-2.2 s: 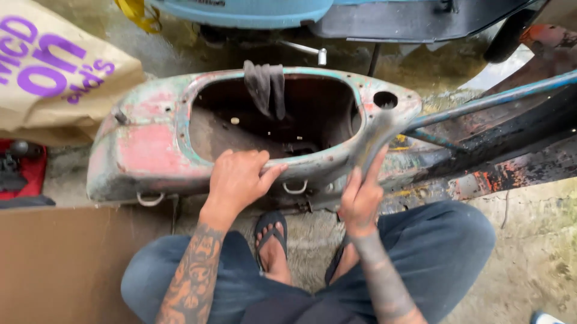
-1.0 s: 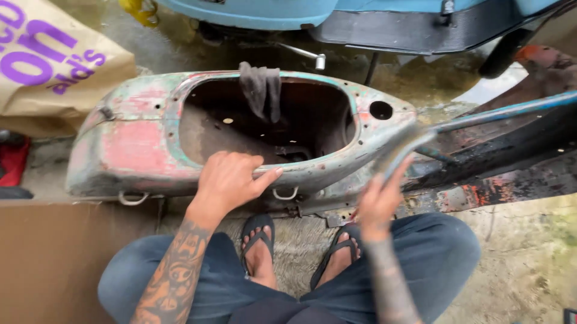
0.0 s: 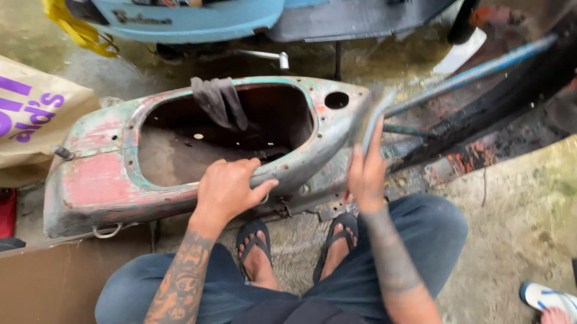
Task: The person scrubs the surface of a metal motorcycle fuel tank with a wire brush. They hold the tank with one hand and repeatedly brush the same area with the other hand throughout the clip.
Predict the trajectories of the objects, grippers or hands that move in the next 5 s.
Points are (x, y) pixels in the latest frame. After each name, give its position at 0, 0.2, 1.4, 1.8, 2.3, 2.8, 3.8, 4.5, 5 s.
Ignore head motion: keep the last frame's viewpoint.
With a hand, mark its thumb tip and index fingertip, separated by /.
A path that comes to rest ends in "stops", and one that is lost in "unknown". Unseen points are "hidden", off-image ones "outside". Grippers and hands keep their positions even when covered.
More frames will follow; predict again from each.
wire brush with red handle: (367, 137) (340, 170) (365, 121) (371, 120) (441, 89) (447, 113) (453, 113) (432, 119) (339, 173)
left hand: (272, 189)/(254, 176) (273, 184)/(254, 173) (272, 184)/(253, 173) (272, 185)/(254, 173) (272, 182)/(251, 169) (313, 162)/(296, 139) (383, 115)/(396, 96) (245, 189)/(216, 185) (244, 184)/(213, 187)
right hand: (358, 147)/(380, 117) (342, 173)/(360, 143) (355, 137)/(377, 107) (365, 138)/(384, 106) (434, 101)/(465, 73) (440, 118)/(468, 96) (440, 125)/(470, 99) (434, 126)/(431, 117) (339, 183)/(341, 186)

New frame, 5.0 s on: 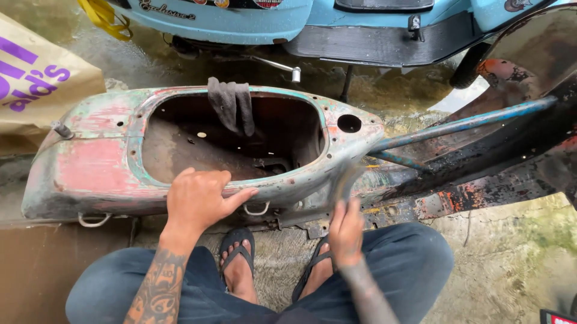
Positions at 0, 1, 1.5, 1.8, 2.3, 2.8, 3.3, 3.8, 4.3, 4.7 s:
wire brush with red handle: (342, 193) (333, 206) (345, 185) (339, 193) (348, 182) (336, 189) (334, 192) (361, 173) (361, 171) (349, 183)
right hand: (341, 203)/(342, 207) (331, 214)/(327, 212) (337, 188)/(335, 193) (327, 193)/(327, 197) (341, 179)/(336, 181) (329, 187)/(326, 191) (322, 187)/(319, 194) (358, 172)/(355, 165) (360, 168)/(354, 170) (341, 181)/(344, 174)

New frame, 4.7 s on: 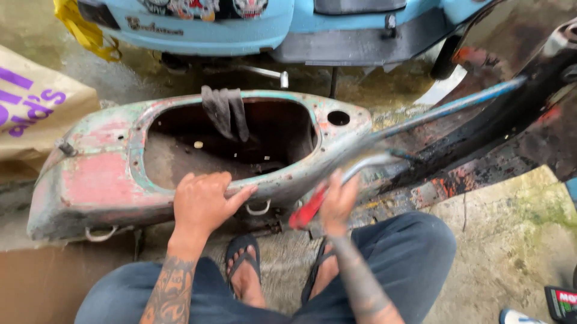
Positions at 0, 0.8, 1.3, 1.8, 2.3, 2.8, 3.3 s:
wire brush with red handle: (343, 176) (348, 167) (349, 163) (401, 136) (395, 159) (396, 163) (335, 212)
left hand: (252, 191)/(222, 193) (252, 190)/(224, 191) (250, 190)/(222, 190) (252, 190)/(224, 189) (332, 164)/(309, 151) (315, 171)/(310, 145) (259, 196)/(235, 191)
right hand: (335, 175)/(338, 169) (345, 161)/(338, 164) (343, 158)/(339, 161) (395, 132)/(394, 136) (395, 151)/(391, 155) (397, 156)/(392, 160) (334, 213)/(330, 217)

